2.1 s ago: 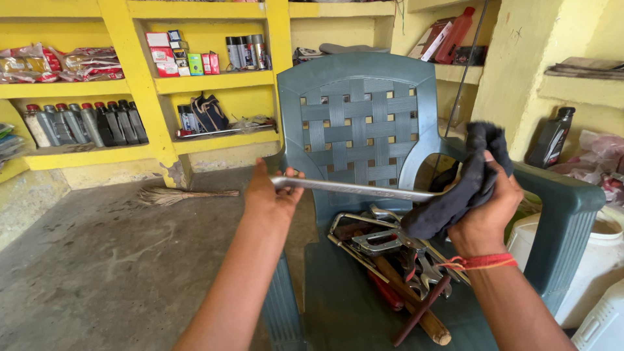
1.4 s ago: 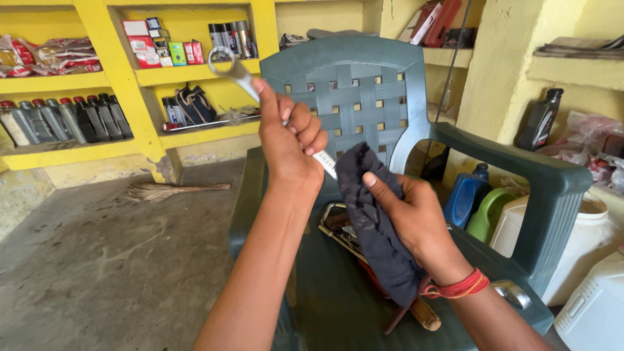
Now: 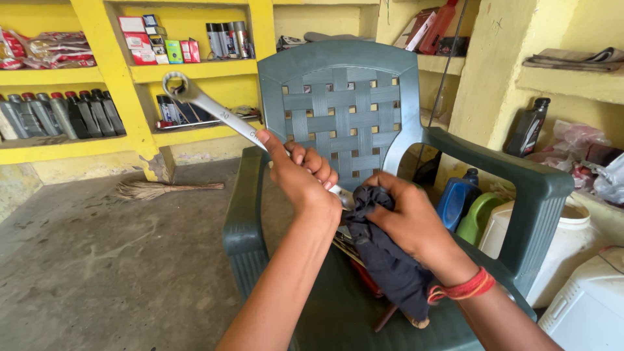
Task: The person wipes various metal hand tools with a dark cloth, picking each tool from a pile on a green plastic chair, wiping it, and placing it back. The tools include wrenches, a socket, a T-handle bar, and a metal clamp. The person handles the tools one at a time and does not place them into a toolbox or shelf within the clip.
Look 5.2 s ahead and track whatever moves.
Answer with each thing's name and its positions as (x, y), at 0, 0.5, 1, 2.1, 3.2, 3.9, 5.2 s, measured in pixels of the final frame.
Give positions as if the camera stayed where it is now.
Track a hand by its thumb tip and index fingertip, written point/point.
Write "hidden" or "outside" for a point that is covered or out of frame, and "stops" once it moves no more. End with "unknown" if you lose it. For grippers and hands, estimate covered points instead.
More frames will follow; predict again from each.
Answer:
dark cloth: (388, 249) (401, 221) (384, 252) (350, 283) (464, 268) (448, 249) (348, 308)
silver ring spanner: (273, 146) (336, 151) (342, 177) (318, 287) (317, 271) stops
large silver ring spanner: (488, 290) (488, 290) (488, 290) (488, 290) (441, 251) (426, 241) (312, 295)
left hand: (257, 132)/(294, 164) (323, 123)/(344, 168) (349, 149)/(357, 185) (321, 263)/(316, 269) (409, 245)/(398, 239) (387, 245)/(371, 248) (312, 264)/(309, 265)
right hand: (365, 210)/(359, 196) (397, 182)/(379, 188) (385, 210)/(370, 215) (338, 242)/(330, 258) (421, 251)/(435, 241) (420, 227)/(429, 235) (323, 277)/(321, 286)

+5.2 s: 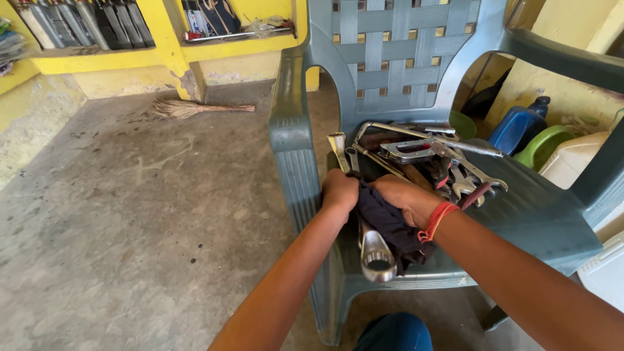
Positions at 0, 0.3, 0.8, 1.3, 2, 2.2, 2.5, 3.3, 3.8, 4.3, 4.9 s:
dark cloth: (390, 222) (391, 227) (408, 209) (513, 133) (491, 124) (465, 136) (429, 187) (472, 172) (482, 39) outside outside
large silver ring spanner: (356, 205) (352, 214) (347, 220) (344, 194) stops
T-handle socket wrench with maroon grip: (444, 183) (444, 183) (444, 183) (444, 183) (444, 183) (444, 183) (422, 191) (441, 142) (421, 15) outside outside
chrome staple gun: (414, 150) (414, 150) (414, 150) (414, 150) (439, 128) (427, 132) (410, 123) stops
left hand: (352, 180)/(348, 182) (349, 184)/(345, 182) (355, 178)/(353, 177) (406, 133)/(411, 131) (420, 141)/(424, 141) (392, 149)/(398, 143) (366, 170)/(361, 158) (375, 147)/(378, 113) (379, 68)/(346, 67) (346, 11)/(348, 73) (302, 2)/(348, 56)
right hand: (365, 191)/(363, 200) (365, 194)/(367, 204) (379, 171)/(377, 170) (516, 84)/(500, 99) (485, 82)/(481, 94) (455, 105)/(468, 99) (409, 186)/(422, 152) (435, 161)/(434, 145) (477, 30)/(493, 5) outside outside

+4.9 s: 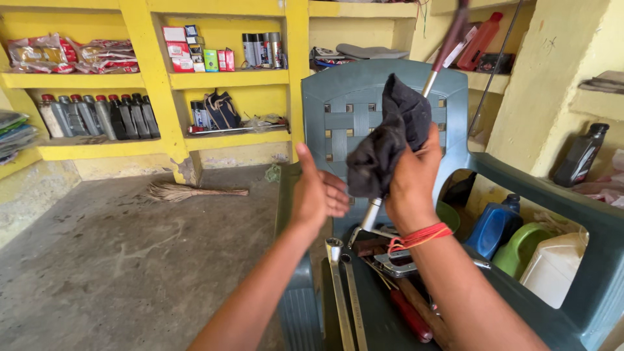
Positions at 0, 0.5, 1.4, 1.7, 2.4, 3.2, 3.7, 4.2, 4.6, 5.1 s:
dark cloth: (390, 138) (385, 137) (380, 220) (399, 231) (394, 263) (482, 198) (391, 208) (437, 146) (418, 132) (531, 128)
T-handle socket wrench with maroon grip: (405, 141) (399, 128) (354, 175) (352, 178) (360, 184) (369, 185) (397, 192) (443, 137) (430, 132) (388, 166)
left hand: (307, 149)/(346, 185) (349, 156)/(360, 170) (312, 137)/(325, 142) (300, 134)/(312, 142) (313, 125)/(333, 137) (321, 128)/(340, 139) (382, 127)/(395, 144) (405, 169)/(421, 159) (429, 163)/(411, 180) (365, 180)/(345, 192)
right hand: (388, 125)/(399, 112) (385, 135)/(399, 119) (393, 222)/(389, 190) (403, 240)/(397, 193) (388, 246)/(399, 227) (496, 177)/(500, 164) (384, 192)/(396, 180) (434, 133)/(445, 121) (429, 121)/(429, 115) (515, 128)/(563, 102)

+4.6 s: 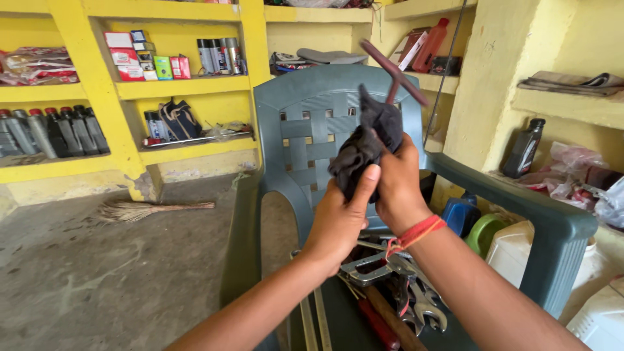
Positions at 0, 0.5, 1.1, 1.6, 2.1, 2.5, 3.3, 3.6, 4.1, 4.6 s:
dark cloth: (366, 146) (465, 139) (404, 191) (502, 119) (423, 183) (446, 197) (461, 180) (480, 183) (442, 195) (441, 194)
T-handle socket wrench with maroon grip: (375, 146) (337, 177) (324, 198) (323, 173) (334, 186) (350, 195) (378, 220) (395, 225) (382, 204) (372, 224)
left hand: (374, 179)/(363, 194) (318, 197)/(300, 210) (318, 211)/(300, 209) (310, 196)/(286, 202) (316, 208)/(287, 207) (320, 215)/(289, 212) (331, 227)/(295, 221) (334, 225)/(303, 221) (333, 207)/(302, 211) (343, 217)/(323, 247)
right hand: (375, 136)/(375, 129) (451, 140)/(489, 114) (404, 195)/(392, 179) (519, 89)/(514, 85) (417, 150)/(414, 152) (440, 161)/(420, 167) (462, 176)/(453, 174) (449, 165)/(444, 169) (453, 179)/(444, 171) (444, 182)/(420, 180)

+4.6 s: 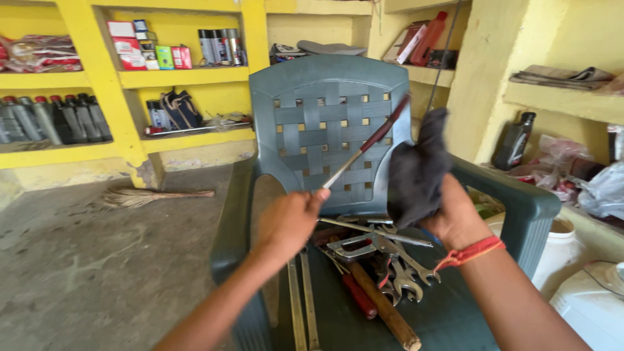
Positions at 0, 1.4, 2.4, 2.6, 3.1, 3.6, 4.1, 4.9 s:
dark cloth: (419, 174) (324, 310) (420, 235) (411, 242) (427, 231) (429, 141) (329, 166) (315, 177)
T-handle socket wrench with maroon grip: (333, 178) (319, 314) (313, 290) stops
chrome staple gun: (361, 246) (361, 246) (365, 248) (369, 247) (369, 238) (333, 157) (301, 158) (296, 172)
left hand: (329, 193)/(310, 220) (291, 259)/(304, 268) (365, 263)/(344, 233) (370, 267)/(354, 249) (374, 257)/(350, 239) (344, 180)/(312, 166) (318, 181)/(286, 170) (313, 186)/(286, 183)
right hand: (422, 163)/(402, 162) (308, 284)/(315, 284) (422, 218)/(428, 215) (410, 224)/(421, 224) (435, 214)/(431, 213) (437, 133)/(449, 120) (324, 164)/(352, 150) (335, 190)/(333, 155)

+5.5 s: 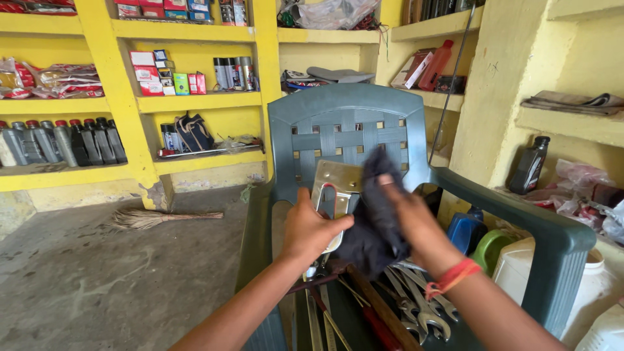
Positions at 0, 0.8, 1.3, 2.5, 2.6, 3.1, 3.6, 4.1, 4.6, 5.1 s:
dark cloth: (375, 219) (389, 238) (384, 192) (447, 173) (475, 150) (338, 199) (402, 181) (388, 220) (393, 167) (328, 222)
chrome staple gun: (334, 195) (355, 199) (360, 214) (370, 207) (362, 200) (342, 180) (380, 210) (375, 243) (341, 202) (319, 191)
left hand: (348, 219)/(317, 205) (361, 231)/(336, 208) (362, 245)/(343, 212) (375, 241)/(347, 208) (374, 230)/(345, 204) (337, 192)/(350, 185) (373, 187)/(373, 203) (371, 184)/(371, 197) (321, 164)/(321, 184) (295, 165)/(298, 186)
right hand: (387, 184)/(373, 201) (397, 207)/(392, 214) (379, 172)/(396, 161) (463, 158)/(456, 151) (485, 141)/(493, 132) (338, 200)/(362, 165) (399, 184)/(401, 172) (385, 217)/(381, 203) (397, 190)/(408, 152) (338, 229)/(319, 201)

